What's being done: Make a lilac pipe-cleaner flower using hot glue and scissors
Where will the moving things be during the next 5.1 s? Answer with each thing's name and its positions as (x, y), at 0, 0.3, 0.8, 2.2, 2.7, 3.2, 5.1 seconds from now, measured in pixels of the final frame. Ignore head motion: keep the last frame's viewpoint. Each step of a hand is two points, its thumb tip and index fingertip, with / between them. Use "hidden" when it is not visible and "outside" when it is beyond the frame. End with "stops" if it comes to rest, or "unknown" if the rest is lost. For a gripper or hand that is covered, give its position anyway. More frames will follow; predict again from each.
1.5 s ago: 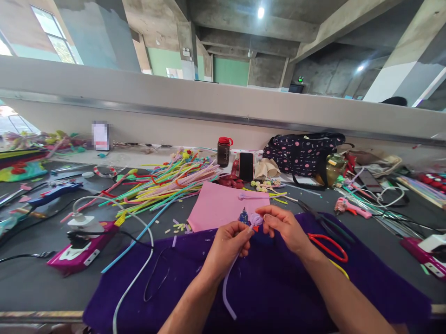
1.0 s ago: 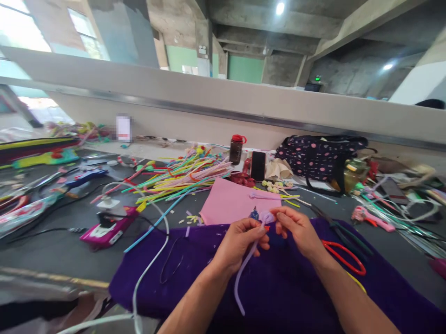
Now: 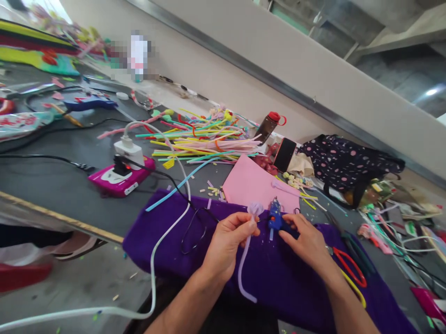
lilac pipe-cleaner flower with long stem: (247, 241) (252, 244) (254, 244) (258, 248) stops
blue hot glue gun: (275, 218) (276, 218) (312, 235) hidden hidden (297, 258) (292, 255)
left hand: (256, 222)/(254, 222) (257, 224)/(255, 225) (255, 219)/(257, 223) (259, 221)/(261, 227) (259, 221)/(262, 228) stops
right hand: (283, 232)/(283, 219) (283, 230)/(282, 221) (311, 249)/(295, 240) unknown

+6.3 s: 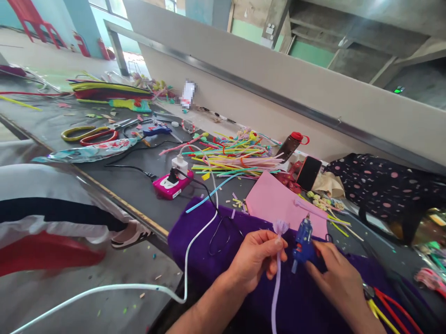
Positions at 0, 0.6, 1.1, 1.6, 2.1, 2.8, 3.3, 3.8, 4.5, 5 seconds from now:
lilac pipe-cleaner flower with long stem: (279, 264) (277, 265) (275, 256) (275, 256) (275, 254) (332, 273) (341, 263) (339, 268) (332, 267) (330, 267)
blue hot glue gun: (303, 243) hidden hidden hidden (305, 225) stops
left hand: (282, 240)/(285, 248) (280, 245)/(284, 253) (279, 243)/(286, 251) (279, 244)/(284, 252) (277, 234)/(280, 242) (337, 245)/(332, 259) (363, 243)/(346, 248) (353, 247)/(342, 254) (350, 246)/(339, 253) (343, 246)/(338, 255)
right hand: (309, 260)/(312, 244) (273, 219)/(267, 218) (247, 216)/(246, 214) (245, 202)/(245, 203) (290, 225)/(291, 223) (345, 251)/(340, 253) (359, 246)/(350, 250) (364, 254)/(353, 254) (356, 249)/(345, 250) (354, 252)/(352, 249)

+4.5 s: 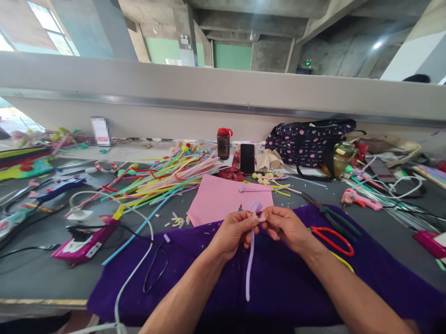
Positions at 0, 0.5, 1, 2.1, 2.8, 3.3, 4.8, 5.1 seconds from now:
lilac pipe-cleaner flower with long stem: (252, 243) (250, 244) (247, 245) (244, 253) (244, 255) (243, 253) (243, 247) (242, 249)
left hand: (259, 217)/(257, 227) (258, 219)/(257, 229) (258, 220)/(263, 227) (264, 230)/(266, 241) (264, 232)/(267, 242) (263, 231)/(266, 241) (260, 226)/(264, 234) (260, 226)/(264, 235)
right hand: (267, 216)/(263, 221) (266, 220)/(263, 218) (275, 209)/(276, 209) (275, 223)/(274, 227) (276, 224)/(272, 228) (275, 224)/(271, 228) (271, 222)/(262, 216) (268, 224)/(260, 222)

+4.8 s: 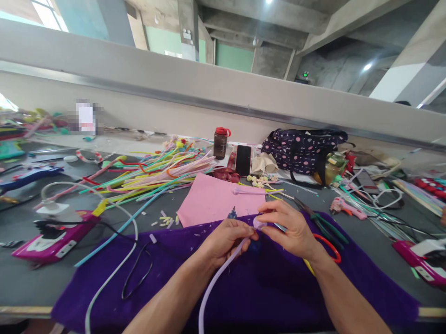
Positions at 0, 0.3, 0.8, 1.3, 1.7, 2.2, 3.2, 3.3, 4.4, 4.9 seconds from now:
lilac pipe-cleaner flower with long stem: (236, 252) (235, 253) (244, 247) (246, 244) (246, 241) (246, 241) (250, 249) (251, 249) (253, 244) (249, 246)
left hand: (254, 231)/(258, 239) (254, 231)/(257, 240) (247, 218)/(253, 225) (244, 216)/(250, 222) (245, 218)/(253, 214) (245, 220)/(250, 219) (246, 236)/(248, 210) (246, 235)/(248, 211) (252, 228)/(249, 224) (252, 225)/(252, 232)
right hand: (266, 227)/(257, 220) (263, 228)/(255, 226) (278, 215)/(275, 207) (246, 225)/(243, 232) (247, 228)/(245, 237) (246, 230)/(245, 240) (248, 242)/(249, 249) (249, 242)/(249, 249) (250, 231)/(249, 237) (260, 228)/(258, 211)

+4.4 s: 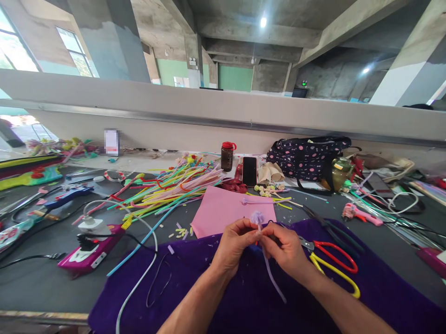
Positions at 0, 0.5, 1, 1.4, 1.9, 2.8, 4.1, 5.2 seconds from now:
lilac pipe-cleaner flower with long stem: (264, 250) (261, 252) (259, 254) (261, 256) (259, 254) (258, 262) (255, 254) (251, 252)
left hand: (262, 235)/(260, 231) (262, 232)/(262, 239) (263, 233)/(263, 244) (265, 235)/(264, 243) (264, 233)/(264, 242) (269, 243)/(270, 249) (262, 234)/(263, 243) (248, 230)/(251, 233)
right hand: (260, 238)/(261, 244) (270, 234)/(267, 218) (269, 233)/(260, 215) (266, 231)/(259, 221) (275, 233)/(262, 212) (273, 240)/(264, 225) (272, 229)/(263, 217) (250, 241)/(249, 242)

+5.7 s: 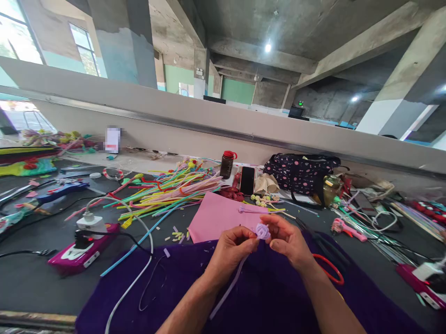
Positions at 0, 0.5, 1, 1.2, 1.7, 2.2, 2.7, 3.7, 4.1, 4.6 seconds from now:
lilac pipe-cleaner flower with long stem: (243, 260) (252, 264) (252, 264) (251, 264) (249, 268) (249, 268) (249, 267) (244, 257) (246, 255) (240, 257)
left hand: (259, 241)/(257, 244) (268, 250)/(265, 255) (267, 250)/(265, 253) (266, 249)/(265, 253) (266, 249)/(265, 252) (266, 247)/(264, 253) (263, 243)/(265, 253) (253, 237)/(255, 244) (257, 237)/(257, 238) (249, 232)/(248, 245)
right hand: (271, 243)/(262, 219) (274, 253)/(265, 234) (272, 250)/(264, 236) (278, 244)/(265, 226) (270, 237)/(262, 236) (273, 235)/(262, 234) (271, 236)/(261, 229) (265, 230)/(251, 217) (259, 228)/(252, 218) (273, 221)/(259, 214)

